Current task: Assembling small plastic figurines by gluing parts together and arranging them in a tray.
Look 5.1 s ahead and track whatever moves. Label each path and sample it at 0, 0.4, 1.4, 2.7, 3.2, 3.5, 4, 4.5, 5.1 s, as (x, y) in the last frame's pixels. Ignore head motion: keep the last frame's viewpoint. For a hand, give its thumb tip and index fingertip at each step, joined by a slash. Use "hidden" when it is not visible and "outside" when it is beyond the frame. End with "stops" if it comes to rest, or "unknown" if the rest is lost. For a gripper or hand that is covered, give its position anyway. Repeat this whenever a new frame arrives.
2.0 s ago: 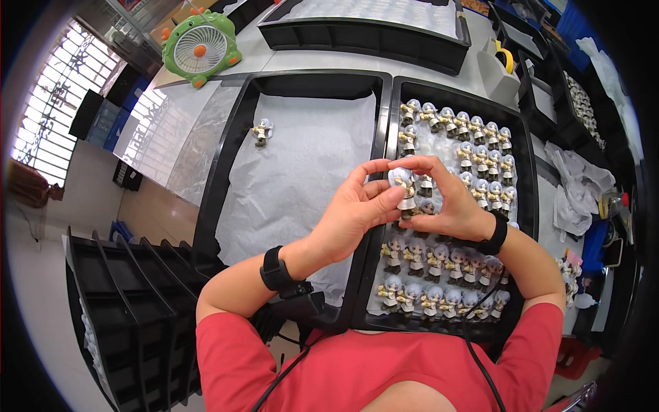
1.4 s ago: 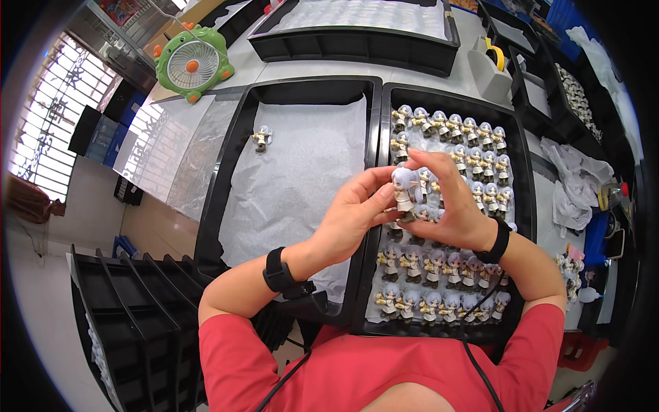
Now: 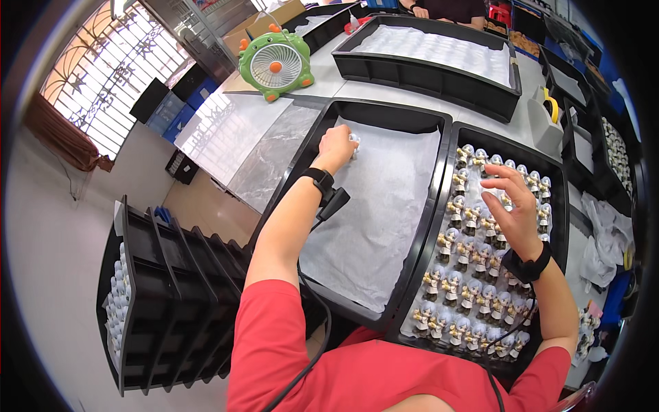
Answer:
white-haired figurine: hidden hidden (467, 224) (453, 234) (453, 237) (451, 243) (460, 225) (465, 221) (465, 223)
left hand: (356, 144)/(347, 135) (353, 148)/(347, 142) (466, 218)/(468, 196) (444, 220)/(447, 204) (438, 220)/(448, 208) (433, 223)/(446, 216) (467, 227)/(454, 192) (450, 213)/(453, 190) (453, 206)/(472, 200)
right hand: (489, 196)/(488, 186) (508, 177)/(506, 168) (468, 237)/(472, 198) (452, 257)/(454, 208) (456, 255)/(452, 210) (455, 261)/(450, 217) (458, 246)/(462, 201) (467, 243)/(474, 190) (462, 251)/(477, 187)

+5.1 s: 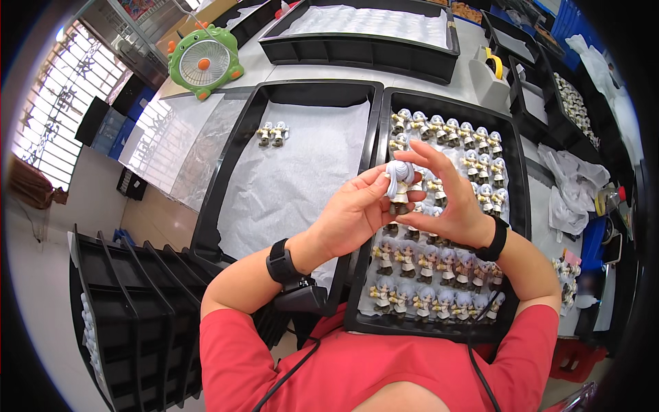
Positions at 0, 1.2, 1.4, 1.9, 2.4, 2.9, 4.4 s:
white-haired figurine: (399, 186) hidden hidden (292, 134) stops
white-haired figurine: (471, 163) (471, 158) (467, 157) (416, 179) (414, 179) (407, 182) (410, 172)
left hand: (387, 171)/(410, 163) (304, 122)/(295, 109) (358, 110)/(356, 93) (410, 161)/(416, 142) (399, 163)/(405, 142) (415, 179)/(400, 143) (399, 160)/(409, 135)
right hand: (407, 218)/(410, 147) (466, 157)/(471, 146) (465, 164)/(468, 145) (416, 201)/(418, 150) (407, 214)/(411, 149) (404, 215)/(406, 153) (414, 209)/(417, 153)

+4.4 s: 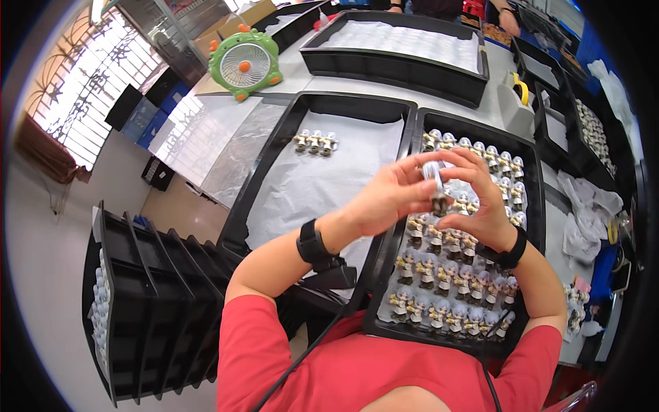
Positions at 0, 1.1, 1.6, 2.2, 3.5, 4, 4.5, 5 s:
white-haired figurine: (437, 187) hidden (341, 147) stops
white-haired figurine: (504, 188) (497, 184) (448, 188) (439, 188) (436, 196) (435, 191) (432, 177) (359, 141)
left hand: (427, 176)/(437, 153) (369, 136)/(365, 118) (443, 185)/(448, 159) (428, 182)/(432, 167) (421, 168)/(454, 177) (421, 170)/(447, 173) (424, 167)/(426, 164) (364, 138)/(353, 130)
right hand: (437, 222)/(444, 171) (496, 188)/(499, 177) (449, 203)/(459, 157) (435, 225)/(440, 161) (430, 225)/(457, 151) (434, 224)/(448, 198) (439, 206)/(449, 188) (491, 139)/(494, 128)

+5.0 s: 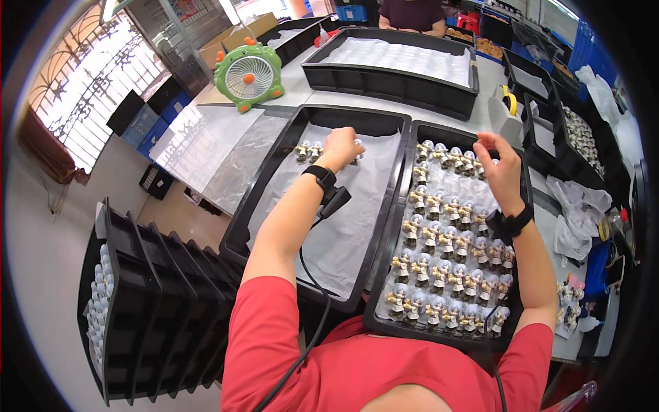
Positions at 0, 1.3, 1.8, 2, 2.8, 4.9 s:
left hand: (360, 149)/(350, 141) (428, 177)/(438, 164) (422, 179)/(433, 168) (419, 179)/(425, 166) (419, 179)/(425, 173) (412, 168)/(420, 162)
right hand: (478, 145)/(481, 136) (435, 217)/(438, 163) (429, 213)/(439, 156) (429, 215)/(438, 156) (430, 216)/(441, 162) (448, 187)/(452, 173)

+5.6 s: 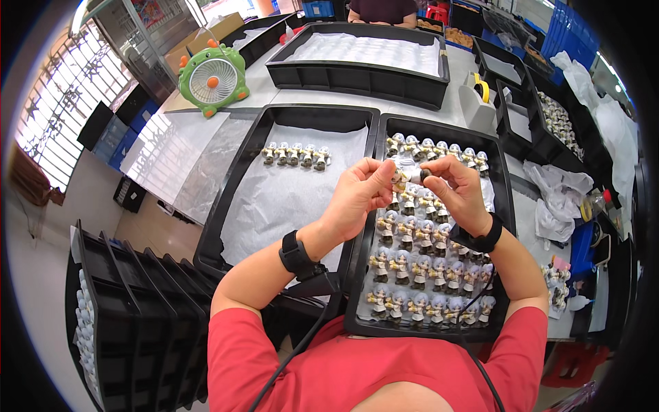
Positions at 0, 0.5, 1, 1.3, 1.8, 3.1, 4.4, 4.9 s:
white-haired figurine: (407, 175) (408, 179) (405, 180) (404, 183) (406, 182) (485, 278) (491, 363) (501, 351)
small brown figurine leg: hidden hidden hidden hidden hidden hidden (506, 355) (514, 342)
left hand: (385, 162)/(390, 172) (386, 161)/(391, 179) (402, 180)/(406, 167) (400, 179)/(406, 170) (405, 179)/(409, 168) (488, 283)/(492, 263) (508, 346)/(502, 359) (512, 335)/(513, 344)
right hand: (428, 179)/(425, 169) (429, 178)/(423, 171) (427, 179)/(421, 170) (428, 177)/(419, 172) (430, 182)/(422, 171) (513, 279)/(504, 263) (513, 354)/(507, 353) (516, 351)/(517, 347)

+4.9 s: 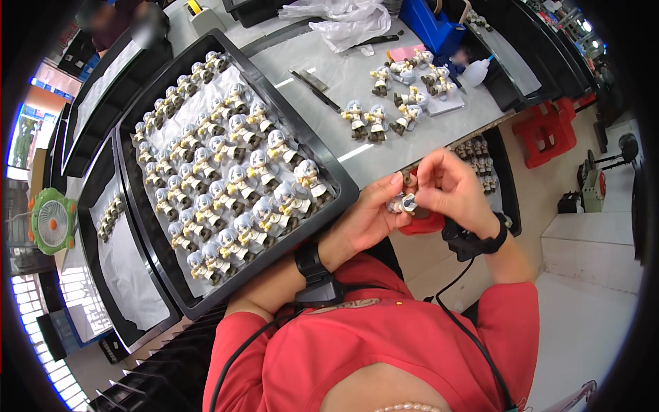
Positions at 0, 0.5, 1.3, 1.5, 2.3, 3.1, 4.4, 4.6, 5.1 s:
white-haired figurine: (403, 203) (393, 209) (400, 215) (399, 220) hidden (404, 226) (404, 225) (405, 222) (394, 224)
small brown figurine leg: (408, 180) (395, 187) (403, 191) (405, 198) hidden (413, 204) (414, 203) (414, 199) (402, 204)
glue bottle with blue nozzle: (475, 73) (475, 73) (481, 176) (472, 213) (476, 222) (475, 222) (475, 221) (477, 219) (493, 126)
left hand: (397, 175)/(414, 182) (386, 187)/(399, 190) (393, 189)/(408, 193) (396, 197)/(411, 199) unknown
right hand: (418, 190)/(416, 184) (484, 100)/(485, 95) (477, 189)/(478, 163) (467, 225)/(473, 201) (469, 231)/(478, 211) (468, 230)/(476, 210) (469, 230)/(476, 210) (472, 226)/(478, 204) (484, 127)/(489, 118)

